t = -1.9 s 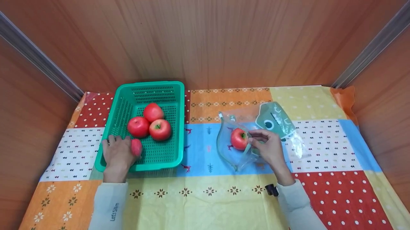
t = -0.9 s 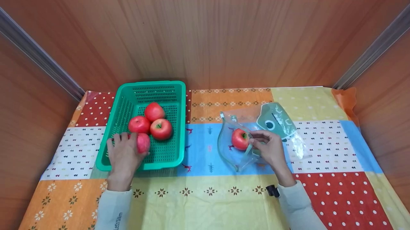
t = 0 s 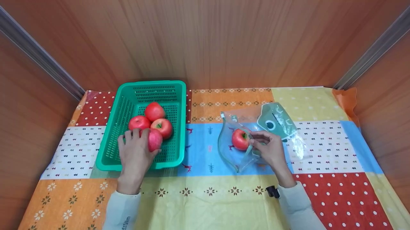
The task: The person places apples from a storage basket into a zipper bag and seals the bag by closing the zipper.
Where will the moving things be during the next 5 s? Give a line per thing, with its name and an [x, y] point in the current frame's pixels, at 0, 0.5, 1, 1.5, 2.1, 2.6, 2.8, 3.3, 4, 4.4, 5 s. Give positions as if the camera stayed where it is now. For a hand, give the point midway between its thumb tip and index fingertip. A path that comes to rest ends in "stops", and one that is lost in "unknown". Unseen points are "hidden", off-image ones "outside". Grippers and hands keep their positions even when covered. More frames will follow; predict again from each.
pinkish-red apple: [151, 140] [160, 137] [172, 135] [179, 134] [191, 135] [204, 140] [209, 143] [218, 146] [224, 148] [227, 148] [229, 147]
left hand: [151, 140] [159, 137] [171, 136] [178, 135] [191, 137] [204, 142] [209, 145] [218, 148] [225, 150] [228, 149] [230, 148]

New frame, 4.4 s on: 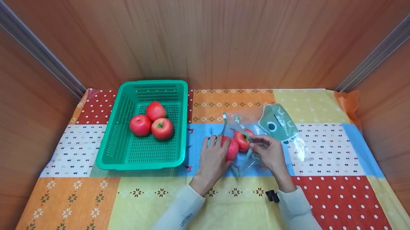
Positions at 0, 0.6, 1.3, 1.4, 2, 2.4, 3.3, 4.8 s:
left hand: [229, 150] [231, 149] [229, 154] [227, 154] [229, 151] [232, 147] [231, 146] [214, 143]

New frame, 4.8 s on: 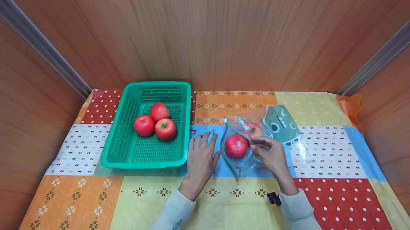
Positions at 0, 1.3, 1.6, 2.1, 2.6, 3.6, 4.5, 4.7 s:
left hand: [216, 144] [187, 135] [178, 135] [168, 134] [162, 132] [161, 129] [166, 126] [166, 127]

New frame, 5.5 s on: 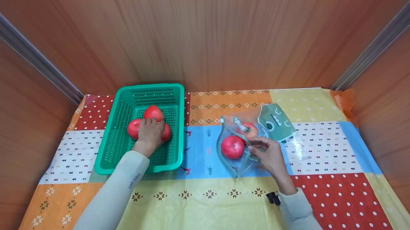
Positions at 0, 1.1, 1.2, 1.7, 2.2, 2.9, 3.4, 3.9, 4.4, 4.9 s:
red apple with green stem: [161, 132] [161, 137] [161, 137] [160, 135] [161, 135] [166, 135] [171, 135] [181, 137] [193, 141] [200, 145]
left hand: [160, 131] [159, 136] [159, 136] [156, 136] [157, 136] [162, 137] [167, 137] [177, 139] [188, 143] [197, 147]

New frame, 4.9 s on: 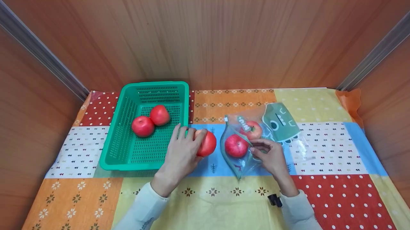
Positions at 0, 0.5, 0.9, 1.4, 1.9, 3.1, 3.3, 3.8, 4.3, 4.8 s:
red apple with green stem: [204, 143] [212, 147] [216, 150] [219, 152] [221, 152] [228, 150] [230, 149] [232, 147] [234, 148] [236, 146]
left hand: [201, 145] [209, 148] [212, 151] [216, 154] [218, 154] [226, 150] [227, 149] [230, 148] stops

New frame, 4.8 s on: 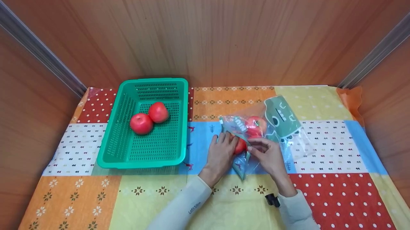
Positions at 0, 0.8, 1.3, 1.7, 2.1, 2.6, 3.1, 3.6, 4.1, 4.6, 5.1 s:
left hand: [232, 145] [231, 145] [227, 151] [223, 151] [219, 146] [204, 136] [188, 132] [173, 132] [154, 128] [146, 126] [140, 126]

